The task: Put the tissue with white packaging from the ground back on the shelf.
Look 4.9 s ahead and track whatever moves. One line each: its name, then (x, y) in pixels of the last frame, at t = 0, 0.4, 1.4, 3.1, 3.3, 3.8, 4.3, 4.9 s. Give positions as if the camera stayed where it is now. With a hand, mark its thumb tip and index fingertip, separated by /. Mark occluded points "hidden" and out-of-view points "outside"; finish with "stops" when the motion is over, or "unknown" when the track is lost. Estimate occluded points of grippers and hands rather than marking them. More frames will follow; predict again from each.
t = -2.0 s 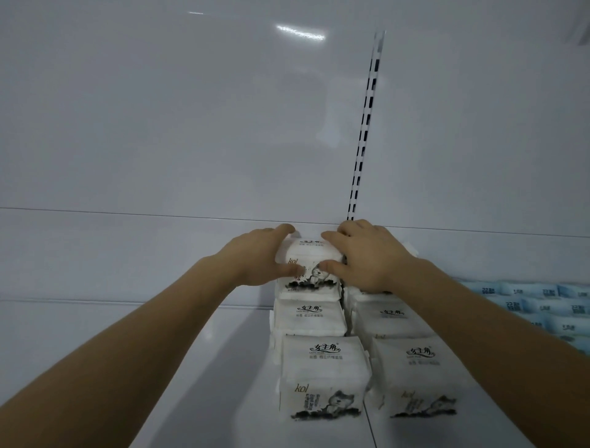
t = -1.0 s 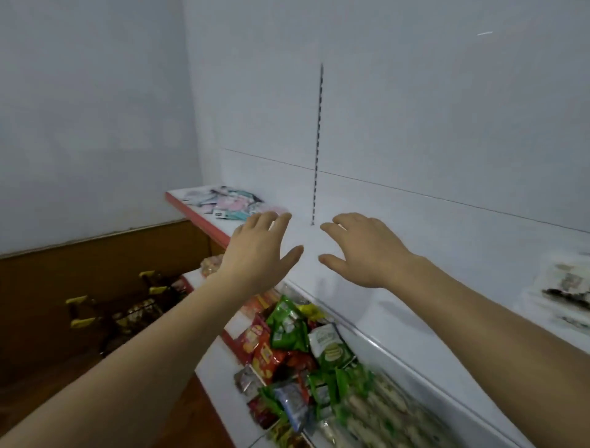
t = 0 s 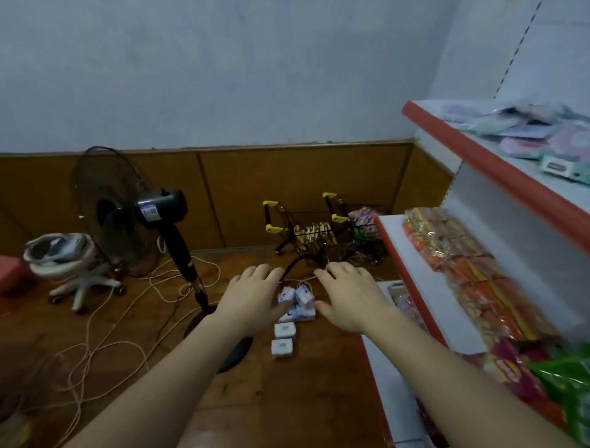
white tissue pack: (282, 347) (282, 347) (284, 344) (297, 147) (304, 122) (376, 97) outside hidden
white tissue pack: (285, 330) (285, 330) (283, 326) (324, 140) (335, 115) (412, 92) outside hidden
left hand: (293, 295)/(285, 261) (287, 287)/(280, 270) (284, 350)/(279, 332) (295, 157)/(297, 137) (307, 129)/(308, 107) (373, 107)/(392, 78) outside unknown
right hand: (314, 297)/(316, 265) (303, 281)/(302, 263) (291, 333)/(286, 320) (325, 155)/(319, 130) (335, 131)/(332, 107) (407, 115)/(422, 81) outside unknown

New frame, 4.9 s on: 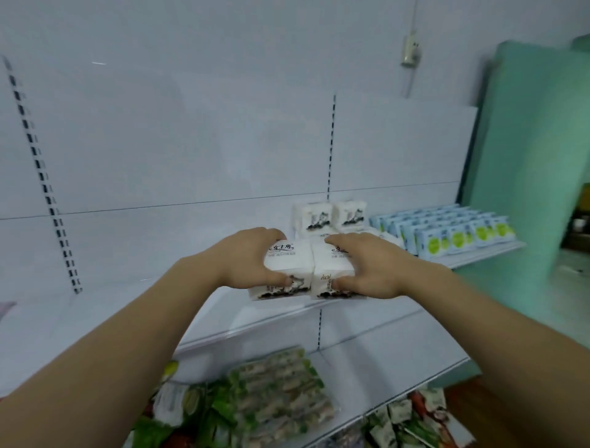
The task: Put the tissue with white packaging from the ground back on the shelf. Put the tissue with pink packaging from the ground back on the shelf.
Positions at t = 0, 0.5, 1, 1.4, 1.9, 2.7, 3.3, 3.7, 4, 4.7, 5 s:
white tissue pack: (286, 269) (323, 216) (330, 221) stops
white tissue pack: (333, 269) (372, 216) (357, 220) (357, 219) (366, 215) stops
left hand: (293, 281)/(286, 246) (328, 223)/(320, 201) (336, 225)/(321, 217) (337, 225)/(323, 204) (304, 222)/(284, 205) outside unknown
right hand: (330, 279)/(325, 231) (372, 221)/(368, 193) (360, 220)/(351, 201) (363, 220)/(351, 200) (329, 212)/(318, 196) outside outside unknown

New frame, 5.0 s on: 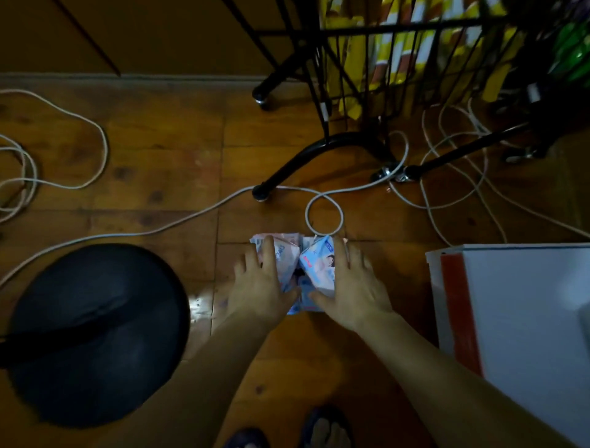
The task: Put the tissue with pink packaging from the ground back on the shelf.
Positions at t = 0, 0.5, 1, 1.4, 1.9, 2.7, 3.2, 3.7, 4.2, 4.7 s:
left hand: (299, 279)/(263, 234) (287, 288)/(253, 224) unknown
right hand: (310, 289)/(338, 232) (328, 297)/(347, 223) unknown

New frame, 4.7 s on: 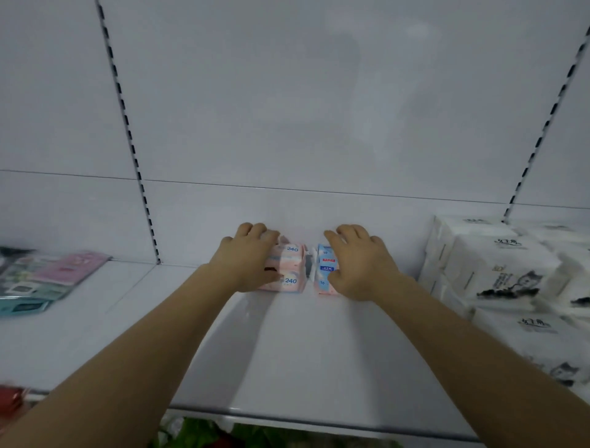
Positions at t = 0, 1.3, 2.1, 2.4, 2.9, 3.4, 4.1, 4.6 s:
left hand: (280, 270)/(278, 231) outside outside outside outside outside outside outside
right hand: (329, 268)/(328, 228) outside outside outside outside outside outside outside

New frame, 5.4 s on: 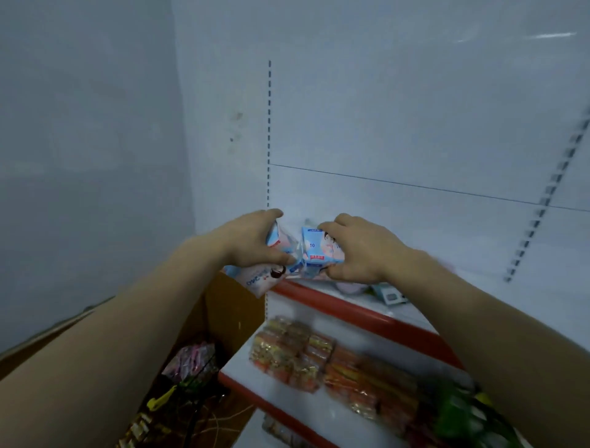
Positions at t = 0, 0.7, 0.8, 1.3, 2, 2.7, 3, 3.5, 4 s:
pink and blue tissue pack: (268, 260) outside outside outside outside outside outside outside outside
pink and blue tissue pack: (320, 251) outside outside outside outside outside outside outside hidden
left hand: (294, 258)/(282, 207) outside outside outside outside outside outside outside (489, 327)/(450, 280)
right hand: (320, 270)/(316, 221) outside outside outside outside outside outside outside (534, 339)/(503, 278)

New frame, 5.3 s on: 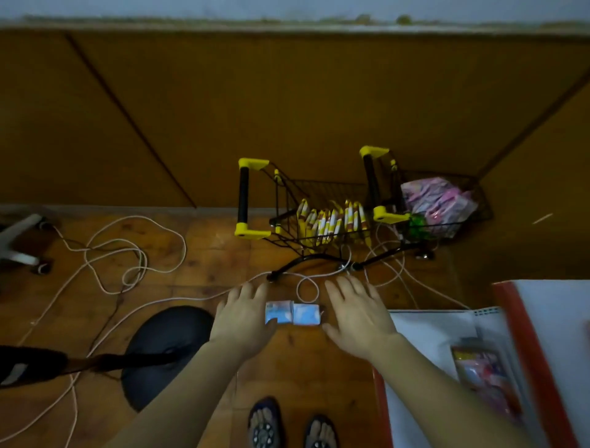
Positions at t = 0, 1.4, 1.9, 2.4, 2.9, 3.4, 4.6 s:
pink and blue tissue pack: (278, 312) (292, 293) outside hidden hidden hidden hidden
pink and blue tissue pack: (306, 314) (320, 291) (504, 40) hidden hidden hidden hidden
left hand: (275, 312)/(265, 279) (298, 310)/(294, 264) (365, 77)/outside unknown
right hand: (323, 319)/(328, 276) (321, 304)/(322, 264) (491, 113)/outside unknown

